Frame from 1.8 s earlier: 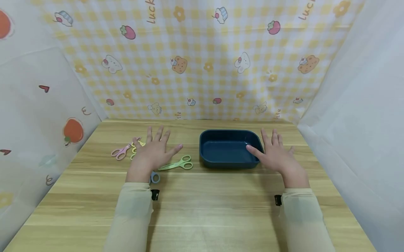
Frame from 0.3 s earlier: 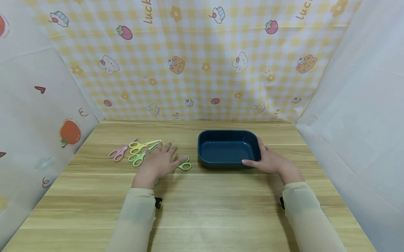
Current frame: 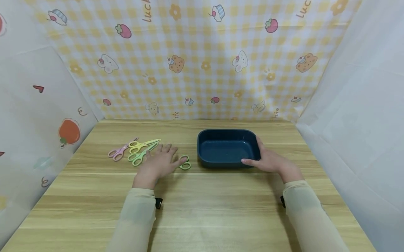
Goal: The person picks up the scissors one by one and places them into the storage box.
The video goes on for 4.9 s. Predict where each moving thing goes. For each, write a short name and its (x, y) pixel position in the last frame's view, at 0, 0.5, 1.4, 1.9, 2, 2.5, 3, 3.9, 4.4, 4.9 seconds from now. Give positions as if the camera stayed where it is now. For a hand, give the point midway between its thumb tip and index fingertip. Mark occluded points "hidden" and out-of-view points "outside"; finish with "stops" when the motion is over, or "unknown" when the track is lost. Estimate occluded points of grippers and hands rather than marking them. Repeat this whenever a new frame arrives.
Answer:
light green scissors: (182, 165) (182, 165) (180, 164) (189, 166) (160, 164) (176, 166) (173, 164) (172, 164) (172, 163) (168, 153)

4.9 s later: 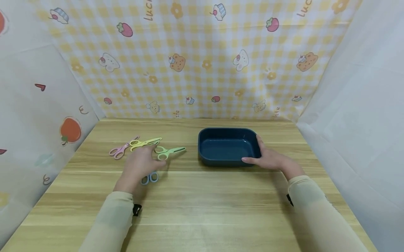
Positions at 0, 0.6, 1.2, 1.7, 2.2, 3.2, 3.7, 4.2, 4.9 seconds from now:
light green scissors: (169, 152) (181, 132) (208, 127) (223, 134) (224, 140) (220, 145) stops
left hand: (157, 154) (169, 135) (199, 127) (213, 138) (215, 142) (211, 143) (205, 137) (187, 137) (159, 159)

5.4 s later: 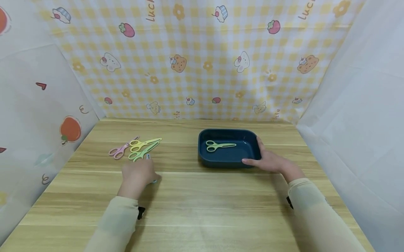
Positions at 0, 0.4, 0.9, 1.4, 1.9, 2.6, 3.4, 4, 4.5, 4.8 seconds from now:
light blue scissors: (150, 169) (158, 160) (163, 159) (161, 161) (162, 161) (162, 157) (177, 137) (207, 134) (219, 143) (220, 145)
left hand: (151, 170) (152, 178) (152, 170) (150, 176) (150, 176) (150, 171) (168, 139) (197, 134) (210, 147) (212, 149)

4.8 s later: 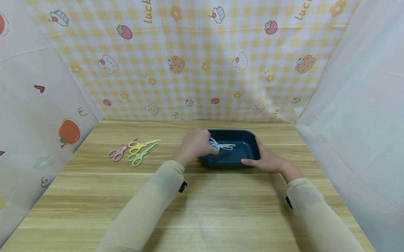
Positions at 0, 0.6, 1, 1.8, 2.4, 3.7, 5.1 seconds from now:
light blue scissors: (218, 146) (221, 150) (221, 153) (218, 157) stops
left hand: (211, 150) (214, 153) (214, 155) (210, 153) (186, 136) (132, 158) (131, 159)

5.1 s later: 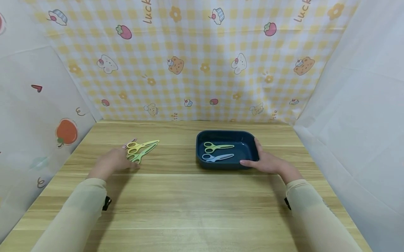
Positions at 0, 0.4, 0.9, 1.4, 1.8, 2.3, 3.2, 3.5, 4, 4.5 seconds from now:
light green scissors: (141, 154) (142, 154) (141, 153) (142, 153) (145, 148) (162, 135) (195, 125) (204, 122) (221, 122) (238, 126)
left hand: (130, 160) (129, 162) (130, 157) (130, 163) (135, 150) (150, 136) (185, 124) (195, 121) (215, 122) (232, 129)

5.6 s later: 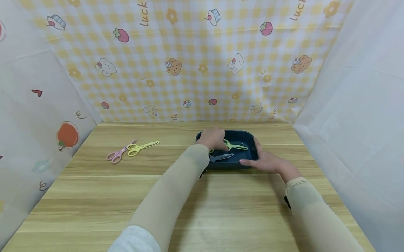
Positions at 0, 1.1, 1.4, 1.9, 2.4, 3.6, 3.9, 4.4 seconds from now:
left hand: (223, 149) (209, 134) (198, 142) (180, 148) (148, 152) (107, 156) stops

